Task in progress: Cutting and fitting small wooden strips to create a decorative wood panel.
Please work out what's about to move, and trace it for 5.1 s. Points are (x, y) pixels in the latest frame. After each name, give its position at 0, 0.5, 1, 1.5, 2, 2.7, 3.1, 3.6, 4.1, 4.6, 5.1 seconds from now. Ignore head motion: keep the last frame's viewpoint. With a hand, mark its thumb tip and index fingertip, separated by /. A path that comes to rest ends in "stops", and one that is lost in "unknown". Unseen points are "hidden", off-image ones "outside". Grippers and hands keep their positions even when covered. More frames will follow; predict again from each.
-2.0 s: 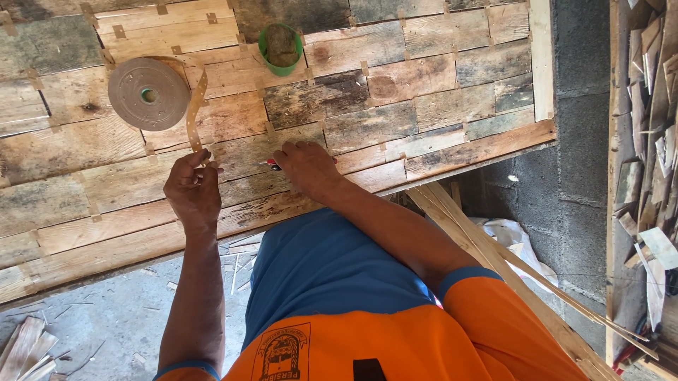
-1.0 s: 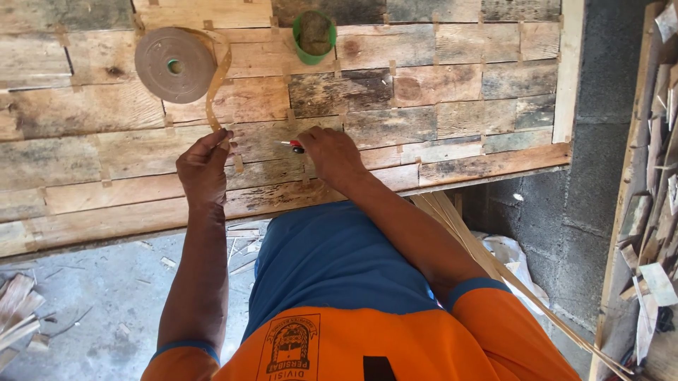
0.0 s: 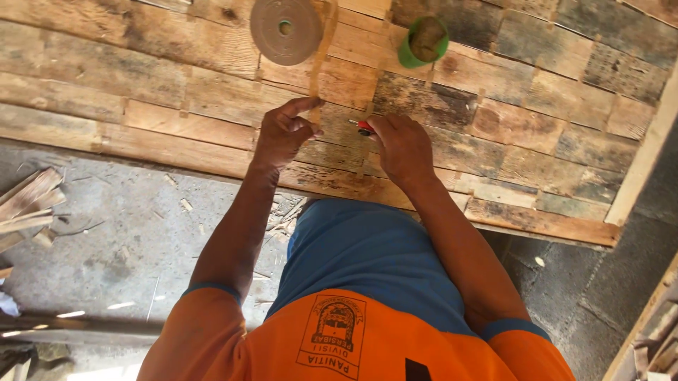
red utility knife: (364, 126) (348, 123) (345, 123) (344, 122) (335, 126) (361, 128) (363, 127) (363, 124) (364, 122) (352, 120) (337, 117)
left hand: (316, 127)/(317, 100) (318, 137)/(328, 108) (318, 130)/(328, 107) (320, 128)/(327, 108) (321, 132)/(328, 112) (308, 119)/(320, 110) (314, 118)/(317, 105) (309, 116)/(316, 102) (313, 113)/(316, 104) (318, 120)/(320, 108) (320, 127)/(320, 102)
right hand: (372, 137)/(370, 122) (359, 128)/(353, 117) (356, 129)/(351, 118) (357, 128)/(350, 118) (357, 138)/(342, 119) (378, 138)/(369, 124) (379, 135)/(372, 123) (376, 133)/(371, 121) (371, 134)/(372, 118) (365, 128)/(360, 112) (354, 122)/(344, 112)

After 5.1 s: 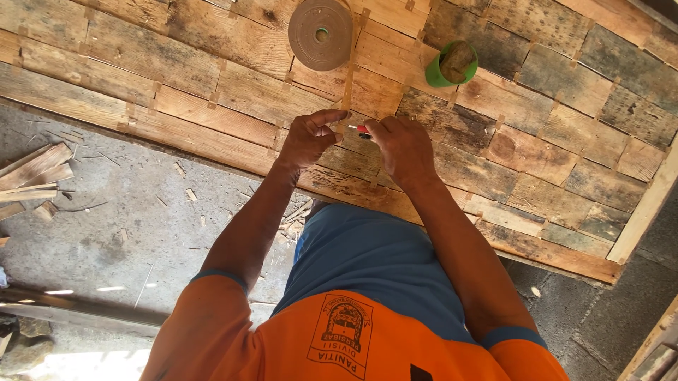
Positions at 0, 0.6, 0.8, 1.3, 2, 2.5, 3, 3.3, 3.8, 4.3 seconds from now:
red utility knife: (362, 129) (359, 129) (357, 134) (372, 137) (377, 135) (379, 133) (380, 135) stops
brown paper tape strip: (349, 80) (349, 80) (352, 80) (339, 69) (344, 77) (343, 76) (336, 68) (307, 47) (312, 81) (327, 81)
left hand: (341, 137)/(345, 113) (342, 138)/(347, 115) (346, 140)/(352, 115) (336, 126)/(340, 110) (337, 123)/(340, 115) (334, 118)/(336, 111) (331, 117)/(330, 108) (303, 102)/(295, 91) (319, 138)/(317, 134) (340, 142)/(336, 134)
right hand: (377, 135)/(369, 125) (377, 137)/(368, 124) (372, 141)/(367, 129) (387, 147)/(381, 132) (394, 144)/(387, 131) (390, 143)/(387, 130) (390, 146)/(388, 131) stops

